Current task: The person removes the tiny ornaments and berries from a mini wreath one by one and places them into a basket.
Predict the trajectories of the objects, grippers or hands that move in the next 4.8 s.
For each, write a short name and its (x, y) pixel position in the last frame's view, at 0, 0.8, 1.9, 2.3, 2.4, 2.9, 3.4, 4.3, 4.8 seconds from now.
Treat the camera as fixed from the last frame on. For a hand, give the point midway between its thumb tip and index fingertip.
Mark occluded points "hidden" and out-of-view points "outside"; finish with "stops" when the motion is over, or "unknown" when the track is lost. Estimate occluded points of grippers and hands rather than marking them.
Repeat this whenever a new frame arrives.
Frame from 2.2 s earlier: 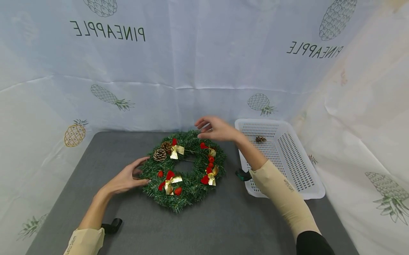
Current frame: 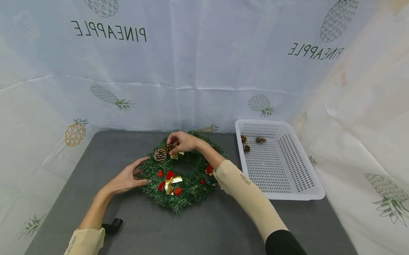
brown pine cone: (169, 148) (170, 147) (191, 131) (202, 129) (204, 128) (217, 129) (234, 129) (257, 134) (259, 140)
right hand: (167, 150) (168, 148) (188, 132) (199, 130) (202, 129) (216, 129) (233, 129) (258, 134) (260, 141)

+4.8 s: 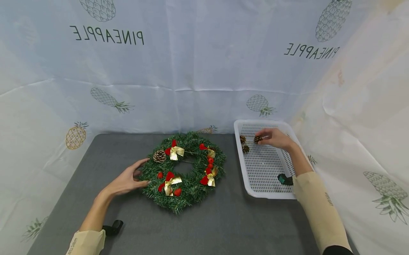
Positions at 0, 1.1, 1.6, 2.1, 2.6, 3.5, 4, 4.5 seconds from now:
brown pine cone: (258, 140) (260, 148) stops
right hand: (258, 140) (260, 148) (261, 145) (261, 137) (253, 129) (240, 126) (226, 126) (209, 127)

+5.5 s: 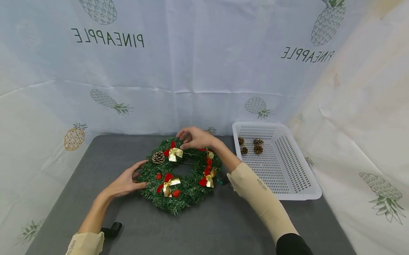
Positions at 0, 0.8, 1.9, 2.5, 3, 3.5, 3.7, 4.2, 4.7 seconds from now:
white-tipped pine cone: (158, 157) (158, 157) (162, 156) (167, 152) (173, 145) (185, 138) (190, 136) (208, 130) (225, 129)
right hand: (178, 143) (159, 153) (161, 157) (164, 153) (170, 147) (183, 138) (189, 136) (207, 130) (224, 129)

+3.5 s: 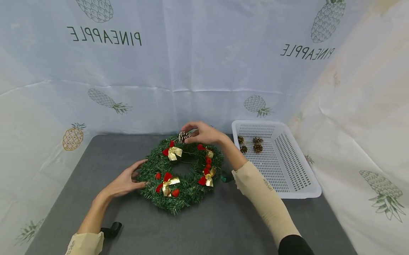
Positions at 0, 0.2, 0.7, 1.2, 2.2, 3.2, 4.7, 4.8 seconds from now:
white-tipped pine cone: (184, 137) (189, 135) (207, 129) (224, 128) (248, 134) (245, 151) (245, 157) (245, 157)
right hand: (182, 137) (188, 135) (206, 129) (223, 128) (249, 134) (247, 151) (248, 149) (249, 147)

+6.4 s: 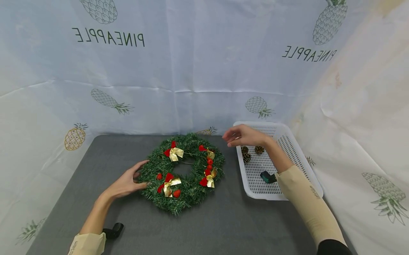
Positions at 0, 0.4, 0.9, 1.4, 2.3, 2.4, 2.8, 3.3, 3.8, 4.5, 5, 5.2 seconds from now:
red berry ornament: (210, 161) (210, 161) (210, 161) (211, 162) (213, 160) (214, 159) (219, 154) (233, 146) (248, 143) (257, 149) (259, 152) (259, 155)
right hand: (226, 143) (218, 148) (210, 158) (211, 164) (213, 164) (214, 163) (219, 157) (233, 149) (249, 146) (258, 152) (260, 156) (260, 157)

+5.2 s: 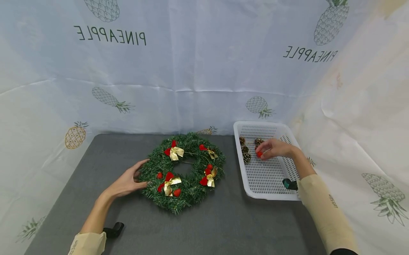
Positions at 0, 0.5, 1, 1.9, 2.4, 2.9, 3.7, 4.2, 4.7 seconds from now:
red berry ornament: (259, 154) (259, 156) (254, 163) (254, 163) (254, 163) (254, 163) (254, 163) (254, 163) hidden
right hand: (260, 157) (260, 159) (260, 158) (256, 149) (250, 145) (238, 145) (215, 151) (207, 158) (206, 164)

